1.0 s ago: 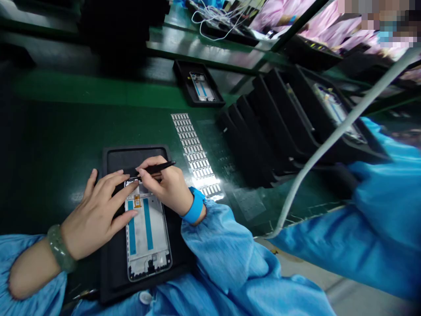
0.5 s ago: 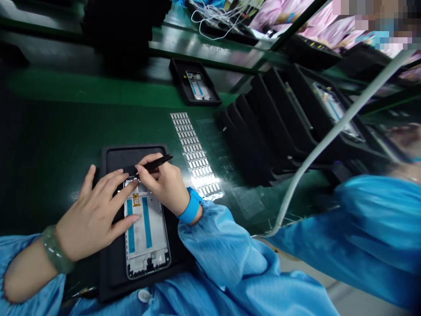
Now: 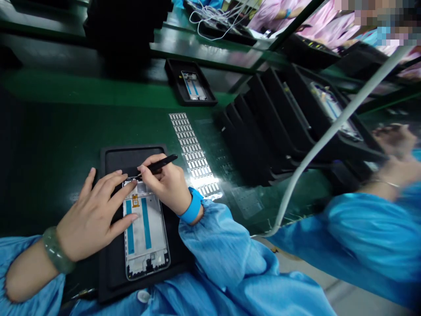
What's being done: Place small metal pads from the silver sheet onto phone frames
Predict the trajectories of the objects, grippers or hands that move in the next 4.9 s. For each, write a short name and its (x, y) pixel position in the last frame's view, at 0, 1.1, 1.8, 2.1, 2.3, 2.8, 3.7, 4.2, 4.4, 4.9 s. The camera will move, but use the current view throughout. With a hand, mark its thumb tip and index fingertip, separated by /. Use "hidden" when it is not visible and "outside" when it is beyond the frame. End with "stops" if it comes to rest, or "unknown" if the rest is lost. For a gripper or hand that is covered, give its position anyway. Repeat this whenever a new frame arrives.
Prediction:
black tweezers: (158, 164) (154, 176) (159, 172) (157, 174) (157, 179) (158, 169) (153, 171) (149, 168) (141, 160) (147, 163)
right hand: (143, 168)/(143, 167) (138, 178)/(136, 175) (142, 175)/(140, 172) (140, 178)/(136, 174) (139, 181)/(137, 177) (142, 172)/(141, 170) (136, 175)/(135, 171) (133, 173)/(133, 169) (129, 167)/(129, 162) (133, 168)/(134, 165)

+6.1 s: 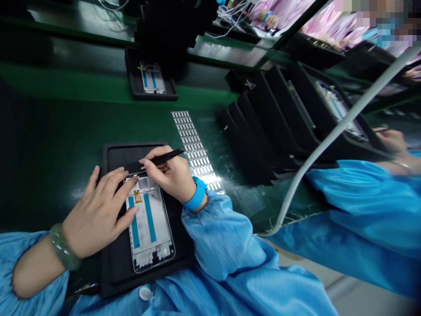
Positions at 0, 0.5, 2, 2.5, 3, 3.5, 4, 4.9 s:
black tweezers: (162, 158) (160, 164) (254, 195) (265, 188) (238, 197) (232, 196) stops
black tray with phone frame: (151, 76) (151, 76) (151, 76) (146, 73) (151, 136) (160, 231) (150, 222) (150, 222)
left hand: (134, 207)/(137, 180) (131, 211)/(135, 187) (100, 92)/(93, 80) (137, 101)/(129, 94) unknown
right hand: (143, 162)/(144, 161) (144, 168)/(144, 165) (229, 187)/(239, 182) (252, 179)/(246, 178) (229, 194)/(226, 191) (221, 194)/(219, 191) (219, 196)/(217, 194) (218, 196)/(216, 194)

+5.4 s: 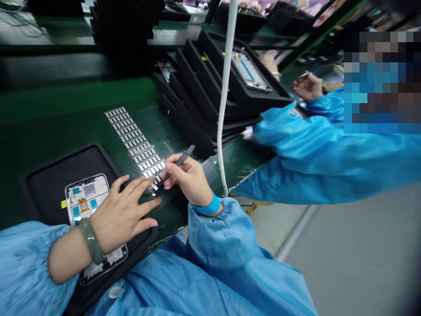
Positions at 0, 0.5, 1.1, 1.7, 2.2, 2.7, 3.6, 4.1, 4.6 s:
black tweezers: (177, 165) (134, 169) (97, 152) (89, 157) (89, 159) (91, 144) (83, 160) stops
left hand: (156, 218)/(160, 198) (102, 191)/(103, 196) (81, 218)/(77, 193) (80, 219)/(74, 194) (79, 217)/(80, 188) (79, 212)/(81, 186) (80, 212)/(78, 183) stops
right hand: (164, 163)/(165, 163) (108, 175)/(111, 166) (73, 156)/(86, 154) (67, 168)/(77, 163) (68, 170)/(77, 164) (67, 152)/(78, 147) (68, 168)/(68, 164) stops

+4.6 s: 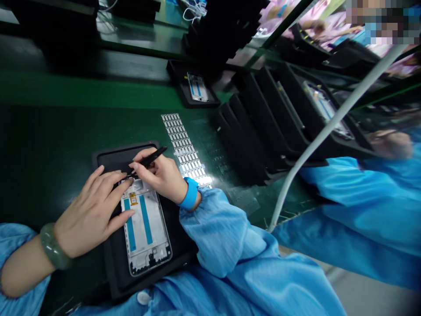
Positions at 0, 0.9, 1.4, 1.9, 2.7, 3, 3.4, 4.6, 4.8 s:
black tweezers: (149, 160) (148, 161) (147, 161) (149, 162) (139, 169) (153, 160) (147, 164) (161, 162) (221, 157)
right hand: (134, 166)/(135, 161) (134, 167)/(134, 164) (132, 167)/(133, 165) (136, 166)/(137, 165) (131, 171)/(129, 170) (137, 165)/(138, 164) (132, 170)/(134, 167) (141, 164)/(143, 162) (197, 149)/(192, 144)

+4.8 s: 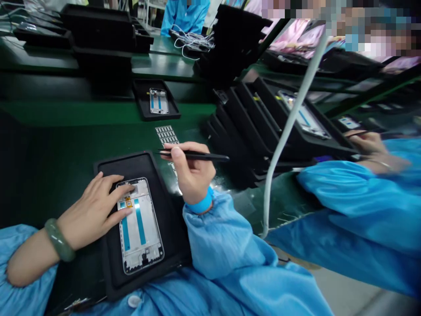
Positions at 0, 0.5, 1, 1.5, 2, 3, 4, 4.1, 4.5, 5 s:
black tweezers: (194, 155) (252, 169) (237, 173) (217, 173) (202, 188) (200, 185) (228, 183) (233, 183) (240, 187) (232, 192)
silver sheet of metal pads: (170, 147) (170, 147) (170, 147) (193, 163) (198, 164) (186, 171) (179, 165) (182, 166) (186, 185) (189, 164)
black tray with phone frame: (139, 223) (126, 194) (90, 92) (116, 92) (116, 92) (116, 92) (116, 92) (116, 92) hidden hidden
left hand: (129, 207)/(134, 188) (157, 162)/(150, 155) (116, 112)/(113, 101) (204, 213)/(199, 186) (181, 196)/(181, 189) (182, 185)/(179, 189) (190, 194)/(189, 183) (193, 201)/(192, 183) (179, 259)/(194, 200) (203, 225)/(203, 195)
right hand: (174, 150)/(172, 147) (234, 159)/(235, 157) (232, 164)/(222, 162) (211, 171)/(208, 171) (194, 189)/(194, 194) (185, 186)/(185, 185) (251, 173)/(224, 178) (242, 172)/(225, 178) (229, 179)/(226, 183) (219, 187)/(220, 190)

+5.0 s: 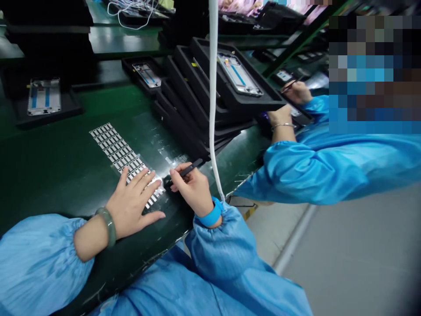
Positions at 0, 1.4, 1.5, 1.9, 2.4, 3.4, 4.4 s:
black tweezers: (185, 171) (170, 166) (165, 164) (158, 166) (114, 190) (69, 174) (72, 177)
black tray with phone frame: (45, 97) (19, 97) (17, 96) (39, 144) (72, 239) (84, 237) (84, 237)
left hand: (163, 213)/(160, 182) (31, 116)/(33, 121) (25, 111)/(29, 122) (51, 178)/(53, 173) (96, 289)/(104, 267) (62, 233)/(55, 213) (61, 231)/(57, 213)
right hand: (170, 170)/(175, 172) (160, 160)/(161, 161) (156, 161)/(155, 158) (144, 163)/(150, 156) (94, 194)/(107, 190) (40, 187)/(60, 179) (49, 192)/(63, 184)

